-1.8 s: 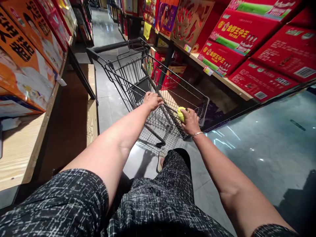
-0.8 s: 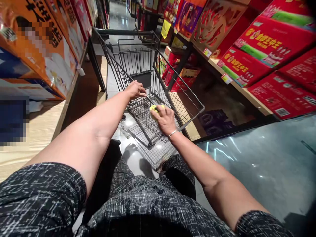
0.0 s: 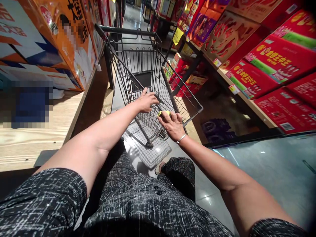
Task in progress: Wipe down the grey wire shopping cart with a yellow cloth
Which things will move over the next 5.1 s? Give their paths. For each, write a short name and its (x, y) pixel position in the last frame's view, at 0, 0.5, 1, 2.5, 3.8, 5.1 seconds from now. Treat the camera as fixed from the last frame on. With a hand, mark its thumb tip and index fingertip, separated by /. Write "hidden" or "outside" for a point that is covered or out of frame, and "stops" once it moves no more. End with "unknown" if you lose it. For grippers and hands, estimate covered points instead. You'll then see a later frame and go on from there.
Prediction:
grey wire shopping cart: (148, 82) (149, 83) (150, 83) (162, 90) (163, 91) (160, 87)
yellow cloth: (164, 114) (161, 136) (163, 119) (183, 119) (179, 128) hidden
left hand: (150, 108)/(159, 104) (151, 110)/(162, 108) (152, 108)/(161, 108) (170, 131)/(171, 126) (180, 126)/(173, 127) (169, 128)/(163, 128)
right hand: (164, 124)/(155, 119) (156, 143)/(154, 144) (168, 126)/(159, 123) (183, 123)/(180, 118) (179, 125)/(186, 121) (177, 118)/(177, 120)

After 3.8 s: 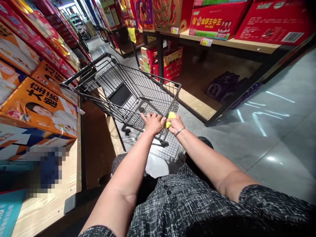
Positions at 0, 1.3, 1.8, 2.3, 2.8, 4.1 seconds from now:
grey wire shopping cart: (132, 99) (129, 97) (125, 97) (124, 97) (120, 100) (120, 102)
yellow cloth: (170, 118) hidden (137, 119) (144, 133) (145, 131) (134, 120)
left hand: (165, 118)/(163, 122) (157, 125)/(152, 128) (124, 124)/(128, 123) (122, 122)/(124, 128) (119, 125)/(120, 132) (114, 127)/(117, 130)
right hand: (167, 116)/(173, 108) (163, 111)/(165, 112) (143, 126)/(133, 123) (147, 137)/(143, 139) (149, 134)/(143, 136) (140, 126)/(131, 126)

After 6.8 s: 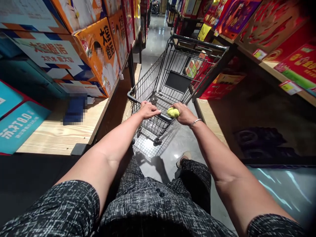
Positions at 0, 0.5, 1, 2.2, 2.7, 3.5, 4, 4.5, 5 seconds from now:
grey wire shopping cart: (170, 86) (187, 91) (187, 95) (190, 95) (187, 97) (185, 97) (189, 98) stops
yellow cloth: (173, 113) (167, 119) (159, 132) (172, 110) (192, 105) (154, 116) (155, 126) (171, 115) (166, 123)
left hand: (161, 111)/(156, 116) (158, 112)/(157, 112) (155, 111)/(154, 112) (158, 110)/(160, 118) (150, 112)/(147, 117) (142, 102)/(151, 111) (147, 113)/(148, 113) (147, 114)/(144, 116) (145, 115)/(145, 114)
right hand: (177, 116)/(170, 109) (167, 125)/(164, 117) (161, 137)/(155, 136) (171, 119)/(166, 112) (196, 112)/(190, 102) (152, 125)/(146, 122) (157, 131)/(153, 132) (168, 123)/(164, 121) (169, 127)/(164, 127)

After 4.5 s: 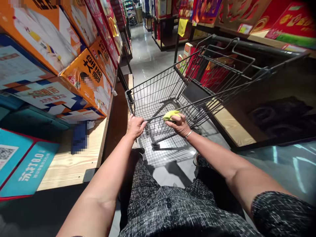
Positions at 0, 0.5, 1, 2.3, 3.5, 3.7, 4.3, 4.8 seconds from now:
grey wire shopping cart: (184, 97) (183, 97) (184, 96) (185, 100) (179, 106) (181, 106) stops
yellow cloth: (171, 116) (168, 126) (185, 109) (170, 130) (223, 102) (211, 103) (206, 105) (172, 137)
left hand: (146, 123)/(144, 125) (145, 124)/(144, 123) (158, 126)/(156, 112) (157, 126)/(157, 114) (153, 124)/(153, 115) (165, 124)/(164, 109) (159, 122)/(166, 112) (153, 122)/(159, 112)
right hand: (170, 125)/(166, 124) (173, 129)/(168, 130) (183, 117)/(178, 115) (172, 135)/(167, 135) (224, 109)/(218, 100) (213, 113)/(208, 102) (200, 113)/(195, 109) (170, 142)/(167, 142)

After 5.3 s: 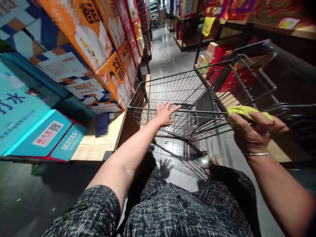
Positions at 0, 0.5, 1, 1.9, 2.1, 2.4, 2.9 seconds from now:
yellow cloth: (244, 115) (186, 135) (255, 115) outside (259, 105) (227, 104) outside
left hand: (170, 120)/(179, 107) (176, 119)/(183, 109) (176, 117)/(181, 109) stops
right hand: (229, 123)/(223, 118) (188, 141)/(182, 139) (240, 125)/(234, 118) (312, 108)/outside (250, 114)/(241, 104) (229, 114)/(217, 110) outside

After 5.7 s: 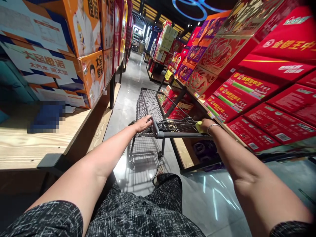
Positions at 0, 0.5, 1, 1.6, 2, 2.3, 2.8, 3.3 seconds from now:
grey wire shopping cart: (158, 120) (158, 120) (161, 118) (163, 120) (169, 119) (164, 121) (162, 122) (157, 119)
yellow cloth: (200, 126) (161, 121) (151, 137) (214, 133) (157, 141) (193, 133) (210, 143) hidden
left hand: (154, 121)/(154, 120) (154, 121)/(154, 119) (153, 123)/(153, 119) (147, 119)/(149, 110) (171, 127)/(166, 116) (157, 134)/(156, 127) (133, 122)/(135, 116) (178, 156)/(175, 143)
right hand: (201, 127)/(202, 125) (164, 125)/(160, 118) (155, 138)/(146, 144) (213, 140)/(213, 130) (152, 144)/(150, 137) (195, 138)/(190, 130) (208, 145)/(209, 135) unknown

